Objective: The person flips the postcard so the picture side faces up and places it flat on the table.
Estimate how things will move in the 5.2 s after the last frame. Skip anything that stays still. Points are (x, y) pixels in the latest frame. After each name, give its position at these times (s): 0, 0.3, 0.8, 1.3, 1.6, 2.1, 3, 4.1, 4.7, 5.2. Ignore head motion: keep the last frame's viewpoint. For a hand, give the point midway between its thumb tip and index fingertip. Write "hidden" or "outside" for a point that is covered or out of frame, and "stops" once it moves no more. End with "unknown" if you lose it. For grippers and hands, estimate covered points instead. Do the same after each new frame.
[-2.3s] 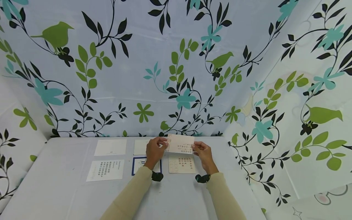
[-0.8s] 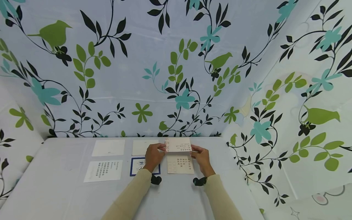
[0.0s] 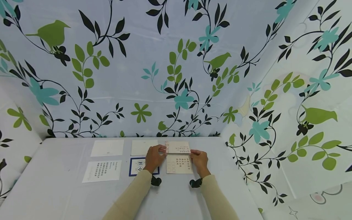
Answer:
left hand: (164, 151) (164, 150) (157, 148) (147, 147) (141, 147) (132, 147) (128, 150) (127, 146) stops
right hand: (187, 152) (187, 152) (184, 150) (174, 147) (168, 147) (159, 148) (154, 148) (154, 147) stops

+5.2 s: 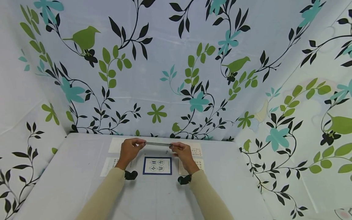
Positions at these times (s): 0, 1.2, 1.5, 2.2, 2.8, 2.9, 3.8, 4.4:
left hand: (142, 143) (142, 142) (143, 143) (142, 148) (142, 150) (143, 150) (137, 147) (123, 145)
right hand: (169, 146) (170, 144) (169, 145) (168, 150) (169, 152) (169, 152) (166, 151) (152, 149)

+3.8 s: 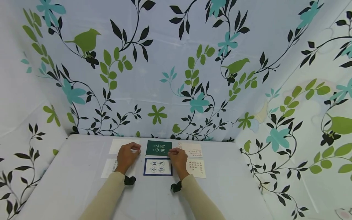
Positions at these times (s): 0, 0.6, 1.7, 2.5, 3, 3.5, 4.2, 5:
white postcard with large calligraphy: (122, 145) (122, 145) (122, 145) (126, 148) (129, 150) (129, 149) (127, 148) (128, 145)
left hand: (137, 148) (123, 147) (109, 147) (112, 149) (114, 149) (113, 148) (111, 147) (112, 144)
right hand: (166, 152) (152, 150) (134, 152) (137, 151) (139, 152) (141, 151) (141, 149) (141, 148)

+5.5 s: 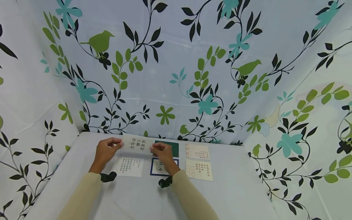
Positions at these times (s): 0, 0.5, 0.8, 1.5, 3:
left hand: (120, 142) (119, 142) (119, 141) (119, 145) (115, 150)
right hand: (149, 146) (150, 145) (148, 145) (147, 148) (145, 153)

